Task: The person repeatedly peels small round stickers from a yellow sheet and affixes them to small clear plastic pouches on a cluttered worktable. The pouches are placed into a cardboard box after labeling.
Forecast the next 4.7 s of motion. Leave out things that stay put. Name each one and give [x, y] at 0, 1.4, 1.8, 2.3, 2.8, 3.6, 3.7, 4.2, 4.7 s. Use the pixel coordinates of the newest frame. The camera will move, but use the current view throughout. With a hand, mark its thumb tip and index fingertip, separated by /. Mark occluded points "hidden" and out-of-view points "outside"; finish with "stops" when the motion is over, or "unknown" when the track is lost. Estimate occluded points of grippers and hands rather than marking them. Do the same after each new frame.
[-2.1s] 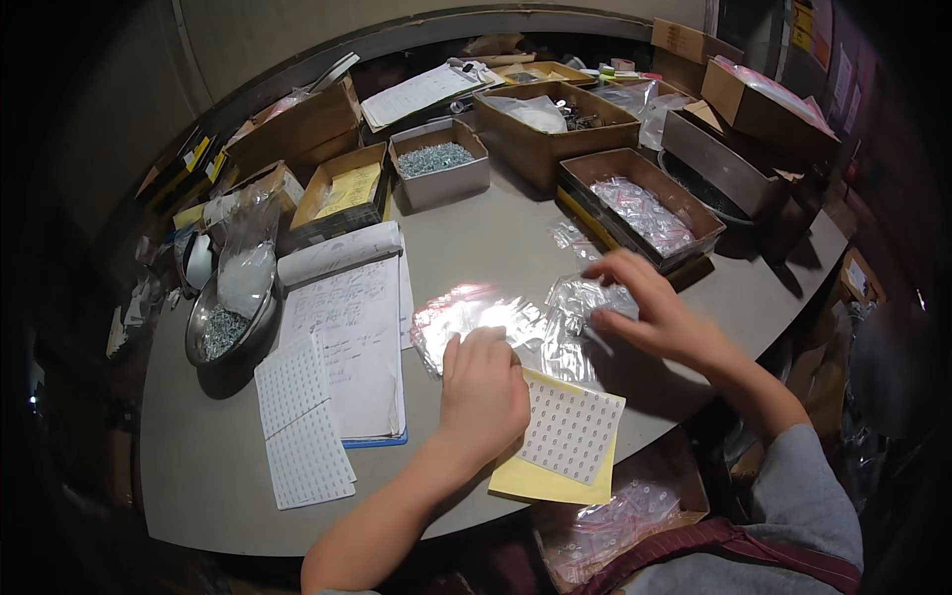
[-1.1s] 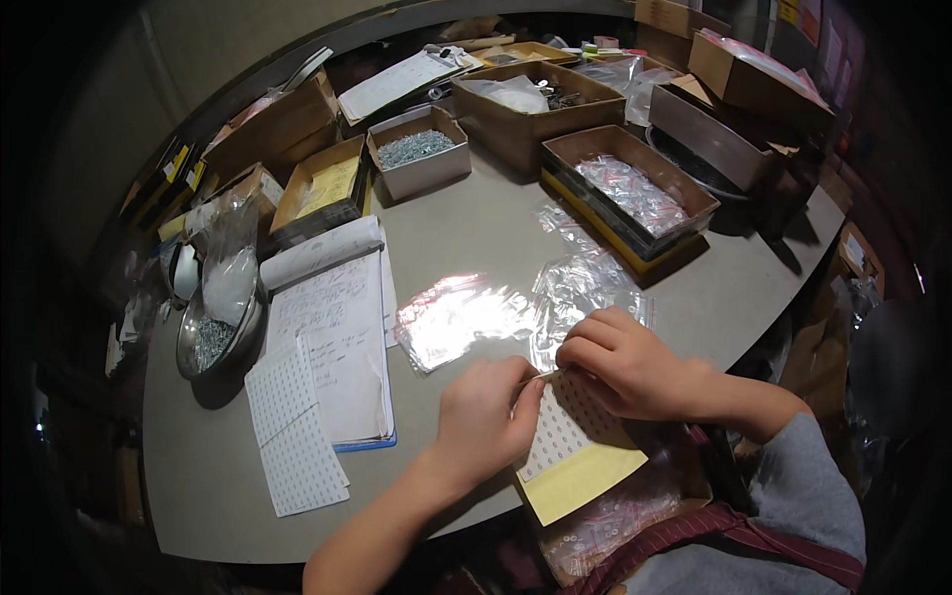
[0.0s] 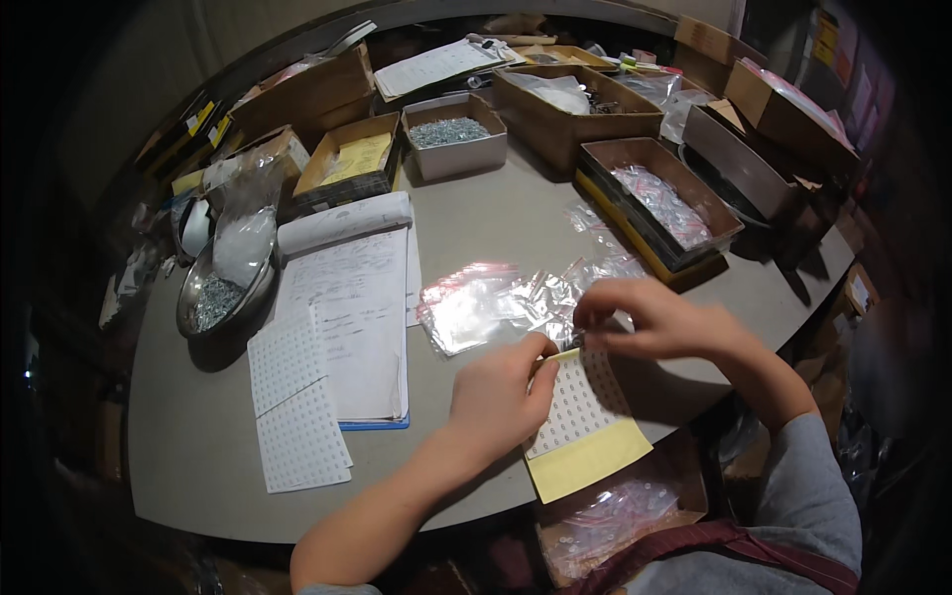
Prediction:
yellow-backed sticker sheet: [582, 424] [590, 429] [587, 426] [584, 427] [595, 433] [589, 429] [584, 425] [568, 411] [574, 417]
small clear zip pouch: hidden hidden hidden hidden [497, 296] [506, 291] [533, 287] [568, 293] [568, 293]
left hand: [554, 366]/[547, 357] [552, 369]/[556, 361] [551, 364]/[548, 355] [549, 364]/[545, 359] [572, 382]/[566, 377] [562, 378]/[559, 368] [553, 367]/[550, 350] [527, 358]/[527, 342] [550, 362]/[550, 352]
right hand: [590, 342]/[586, 320] [602, 362]/[598, 350] [611, 355]/[606, 340] [617, 368]/[611, 359] [530, 302]/[532, 286] [524, 279]/[525, 255] [537, 279]/[540, 249] [580, 347]/[577, 323] [588, 355]/[588, 337]

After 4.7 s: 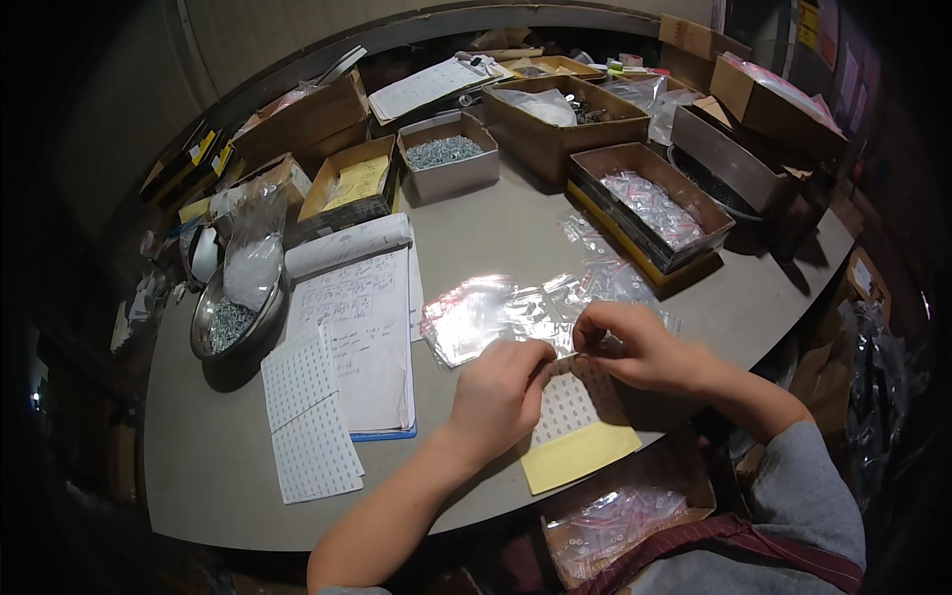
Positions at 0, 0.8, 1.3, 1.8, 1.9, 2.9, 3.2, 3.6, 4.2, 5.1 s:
yellow-backed sticker sheet: [574, 421] [581, 437] [585, 447] [581, 456] [580, 459] [577, 428] [577, 428] [588, 439] [584, 444] [577, 515]
loose heap of clear plastic pouches: [602, 290] [602, 290] [602, 290] [602, 290] [602, 290] hidden hidden [596, 299] [601, 299] [628, 367]
left hand: [547, 369]/[547, 359] [559, 373]/[551, 367] [567, 384]/[564, 388] [568, 389]/[564, 398] [568, 392]/[563, 400] [548, 383]/[542, 371] [542, 384]/[543, 376] [561, 390]/[552, 377] [560, 393]/[550, 384] [563, 473]/[547, 466]
right hand: [586, 361]/[584, 343] [602, 373]/[589, 343] [603, 389]/[595, 372] [599, 392]/[600, 377] [600, 387]/[597, 375] [535, 307]/[534, 295] [551, 327]/[539, 317] [568, 232]/[561, 205] [590, 261]/[580, 235] [596, 358]/[566, 328]

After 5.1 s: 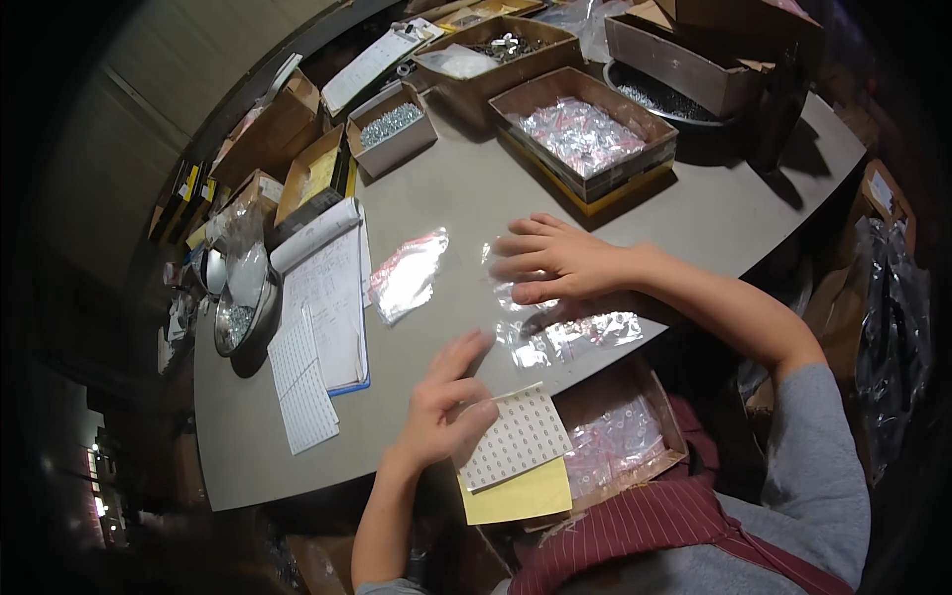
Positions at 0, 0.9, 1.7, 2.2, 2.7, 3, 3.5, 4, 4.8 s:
yellow-backed sticker sheet: [512, 454] [532, 521] [544, 485] [537, 450] [490, 398] [497, 387] [496, 366] [489, 358] [519, 350]
loose heap of clear plastic pouches: [559, 305] [577, 451] hidden hidden hidden hidden hidden hidden hidden
small clear zip pouch: hidden hidden hidden hidden hidden hidden hidden [411, 264] [465, 252]
left hand: [493, 413]/[484, 405] [491, 498]/[492, 489] [450, 457]/[493, 410] [477, 421]/[488, 402] [453, 370]/[441, 333] [464, 358]/[455, 336] [453, 311]/[453, 314] [447, 293]/[445, 308] [466, 314]/[466, 298]
right hand: [520, 299]/[501, 270] [598, 419]/[586, 420] [554, 428]/[548, 409] [545, 390]/[522, 380] [562, 340]/[502, 353] [505, 334]/[480, 309] [502, 305]/[478, 288] [505, 311]/[486, 299] [479, 252]/[494, 230]

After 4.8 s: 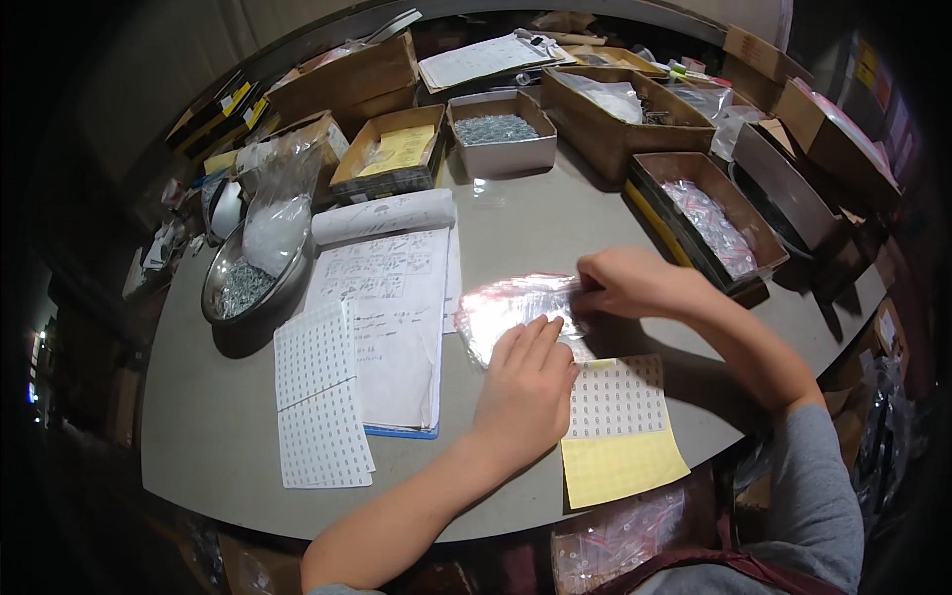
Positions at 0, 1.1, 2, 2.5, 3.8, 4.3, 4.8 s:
yellow-backed sticker sheet: [617, 430] [620, 424] [632, 408] [615, 439] [615, 430] [624, 428] [616, 437]
small clear zip pouch: [565, 305] [624, 295] hidden hidden hidden hidden hidden
small clear zip pouch: hidden hidden hidden [559, 310] [634, 303] [640, 302] hidden
left hand: [565, 377]/[568, 359] [566, 363]/[563, 348] [593, 329]/[588, 338] [565, 373]/[565, 357] [571, 360]/[565, 353] [559, 352]/[558, 357] [566, 363]/[561, 363]
right hand: [579, 309]/[594, 290] [602, 368]/[585, 339] [651, 373]/[638, 355] [588, 298]/[588, 294] [621, 282]/[634, 252] [598, 373]/[585, 354] [578, 289]/[585, 274]

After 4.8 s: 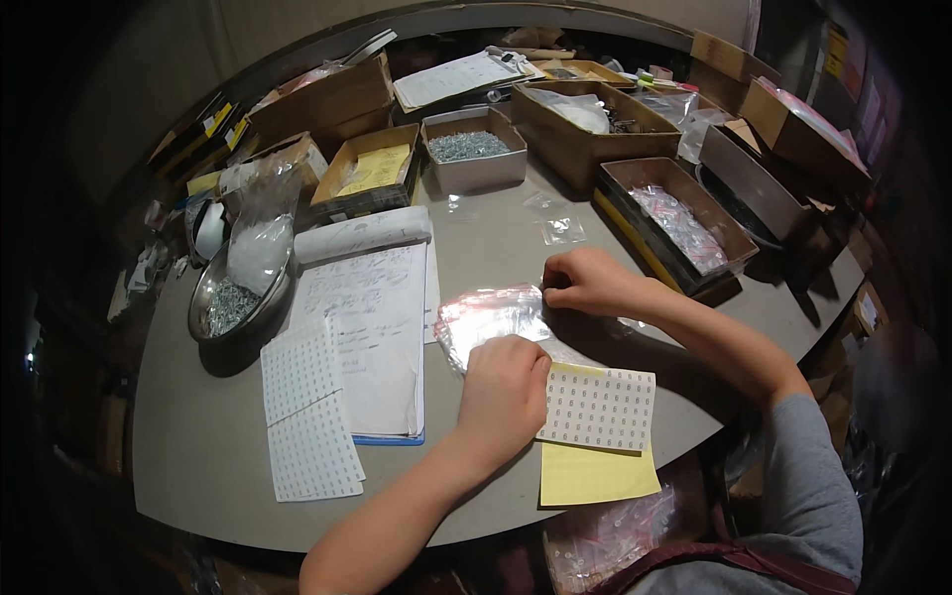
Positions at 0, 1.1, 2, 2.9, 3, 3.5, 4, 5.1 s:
yellow-backed sticker sheet: [598, 434] [608, 459] [594, 446] [599, 436] [599, 434] [597, 428] [595, 425] [602, 443]
small clear zip pouch: [524, 312] [554, 311] [581, 284] [581, 284] [581, 284] hidden hidden hidden
small clear zip pouch: hidden hidden hidden [535, 318] [540, 319] [536, 316] [582, 308] [591, 300]
left hand: [543, 366]/[539, 366] [562, 386]/[560, 386] [564, 383]/[551, 387] [556, 384]/[543, 387] [557, 384]/[546, 383] [554, 381]/[549, 367] [550, 377]/[544, 364] [559, 386]/[559, 386]
right hand: [551, 296]/[558, 281] [560, 306]/[574, 310] [598, 384]/[587, 361] [585, 352]/[582, 336] [574, 339]/[572, 325] [563, 304]/[557, 290] [585, 293]/[598, 272] [594, 377]/[585, 361]

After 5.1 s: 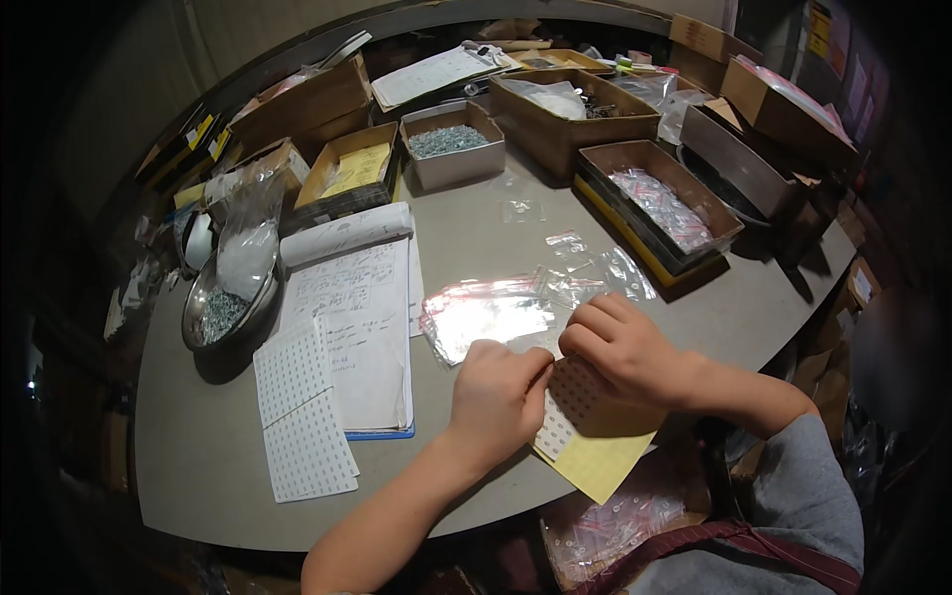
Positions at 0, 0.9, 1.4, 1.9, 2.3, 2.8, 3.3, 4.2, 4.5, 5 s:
yellow-backed sticker sheet: [593, 427] [588, 416] [589, 420] [592, 421] [585, 433] [583, 441] [582, 435] [612, 397] [605, 404] [605, 405]
small clear zip pouch: [510, 306] [510, 305] [512, 309] [571, 304] [583, 300] [583, 300] hidden hidden hidden hidden
small clear zip pouch: hidden hidden hidden hidden hidden [533, 310] [540, 307] [618, 292] stops
left hand: [547, 371]/[547, 372] [537, 365]/[534, 352] [541, 371]/[538, 354] [540, 370]/[538, 354] [542, 376]/[542, 366] [544, 381]/[546, 372] [545, 379]/[541, 369] [574, 423]/[580, 327] [539, 364]/[543, 359] [538, 353]/[551, 325]
right hand: [583, 361]/[572, 345] [535, 301]/[541, 296] [541, 304]/[537, 289] [592, 314]/[610, 279] [606, 345]/[607, 322] [597, 369]/[592, 360] [555, 301]/[562, 293] [634, 318]/[621, 312] [644, 334]/[610, 339] [649, 358]/[612, 350]

